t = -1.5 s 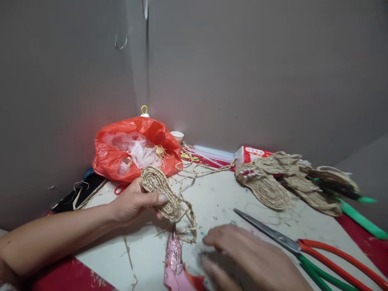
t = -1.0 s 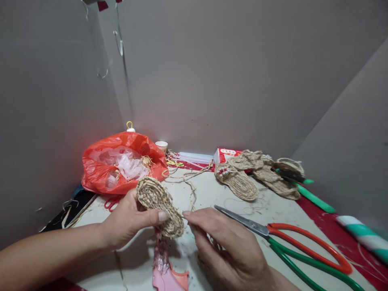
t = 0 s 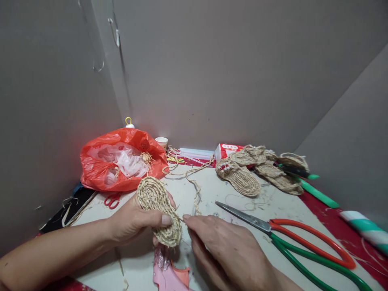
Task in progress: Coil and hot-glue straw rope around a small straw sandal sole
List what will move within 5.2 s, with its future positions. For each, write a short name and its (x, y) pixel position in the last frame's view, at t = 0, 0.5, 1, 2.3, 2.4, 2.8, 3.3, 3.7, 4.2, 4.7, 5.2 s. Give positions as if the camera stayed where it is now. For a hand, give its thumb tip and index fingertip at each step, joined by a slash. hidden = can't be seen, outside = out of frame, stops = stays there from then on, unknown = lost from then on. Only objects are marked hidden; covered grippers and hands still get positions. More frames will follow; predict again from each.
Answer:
small coiled straw sandal sole: (159, 211) (157, 204) (160, 202) (162, 196) (162, 196) (163, 194) (168, 195) (175, 191) (170, 199) (168, 204) (175, 192)
braided straw rope: (195, 204) (195, 204) (197, 205) (174, 247) (175, 246) (173, 241) (176, 238) (188, 232) (190, 247) (189, 251) (191, 229)
left hand: (173, 221)/(171, 220) (171, 211)/(169, 217) (176, 205)/(170, 214) (177, 197)/(174, 202) (177, 195)/(173, 204) (178, 192)/(176, 196) (183, 195)/(182, 204) (193, 209)/(195, 200) (179, 225)/(183, 196) (175, 227)/(177, 200) (156, 193)/(166, 161)
right hand: (200, 239)/(184, 226) (199, 231)/(188, 224) (200, 234)/(189, 227) (188, 216)/(194, 224) (186, 218)/(190, 224) (188, 217)/(196, 210) (184, 215)/(187, 226) (196, 203)/(197, 213) (192, 214)/(193, 224) (189, 216)/(188, 224) (195, 204)/(198, 214)

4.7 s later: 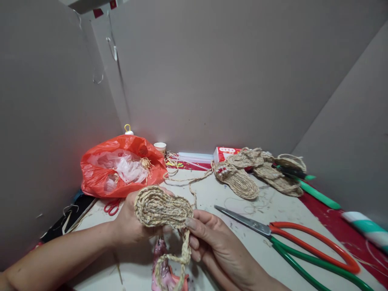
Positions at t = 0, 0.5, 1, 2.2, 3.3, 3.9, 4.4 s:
small coiled straw sandal sole: (164, 209) (171, 197) (176, 202) (164, 203) (175, 215) (176, 220) (175, 226)
braided straw rope: (184, 255) (187, 233) (189, 209) (187, 185) (194, 183) stops
left hand: (170, 231)/(172, 205) (150, 197)/(161, 166) (154, 178)/(160, 178) (160, 208)/(166, 207) (178, 240)/(180, 202) (178, 243)/(177, 212) (180, 252)/(176, 213)
right hand: (183, 220)/(184, 228) (189, 208)/(193, 218) (204, 218)/(195, 212) (201, 246)/(179, 231) (186, 234)/(180, 214) (186, 238)/(180, 218) (188, 243)/(180, 223)

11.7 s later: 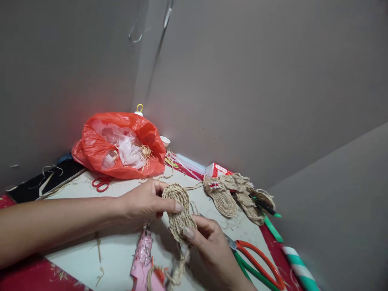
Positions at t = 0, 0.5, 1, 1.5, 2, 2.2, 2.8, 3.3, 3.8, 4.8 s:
small coiled straw sandal sole: (179, 213) (190, 206) (184, 220) (181, 217) (194, 253) (202, 262) (236, 285) (208, 228) (205, 229) (166, 193)
braided straw rope: (181, 265) (203, 272) (215, 289) outside outside outside (221, 210) (240, 245) (261, 284) (154, 276)
left hand: (189, 210)/(179, 212) (183, 212)/(189, 194) (181, 243)/(193, 212) (177, 221)/(192, 219) (191, 241)/(202, 259) (191, 251)/(199, 256) (207, 281)/(212, 277) (207, 221)/(218, 222) (192, 210)/(207, 217) (160, 192)/(171, 187)
right hand: (185, 231)/(176, 226) (196, 217)/(187, 226) (196, 231)/(180, 244) (215, 212)/(193, 201) (242, 218)/(203, 203) (242, 220)/(207, 218) (309, 221)/(245, 220) (314, 209)/(256, 177) (259, 216)/(215, 200) (170, 244)/(151, 236)

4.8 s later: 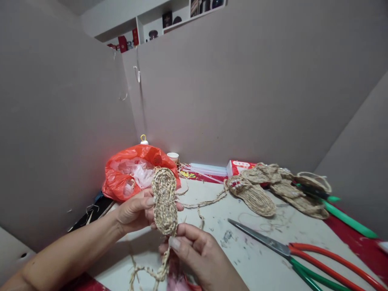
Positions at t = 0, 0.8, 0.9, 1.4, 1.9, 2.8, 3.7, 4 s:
small coiled straw sandal sole: (165, 201) (165, 232) (163, 241) (174, 220) (175, 222) (166, 231) (164, 223) (157, 209)
braided straw rope: (164, 265) (193, 259) (196, 258) (204, 249) (196, 251) (190, 209) (191, 215) (187, 204)
right hand: (169, 238)/(162, 240) (190, 226)/(173, 223) (193, 226)/(172, 217) (196, 208)/(181, 199) (186, 218)/(174, 205) (197, 223)/(185, 207) (190, 223)/(186, 203) (198, 212)/(190, 211)

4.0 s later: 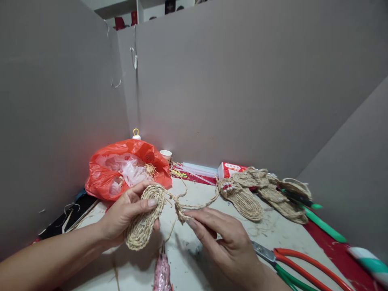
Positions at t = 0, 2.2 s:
small coiled straw sandal sole: (145, 217) (126, 184)
braided straw rope: (181, 212) (160, 176)
left hand: (159, 199)/(158, 188) (136, 173)/(137, 164)

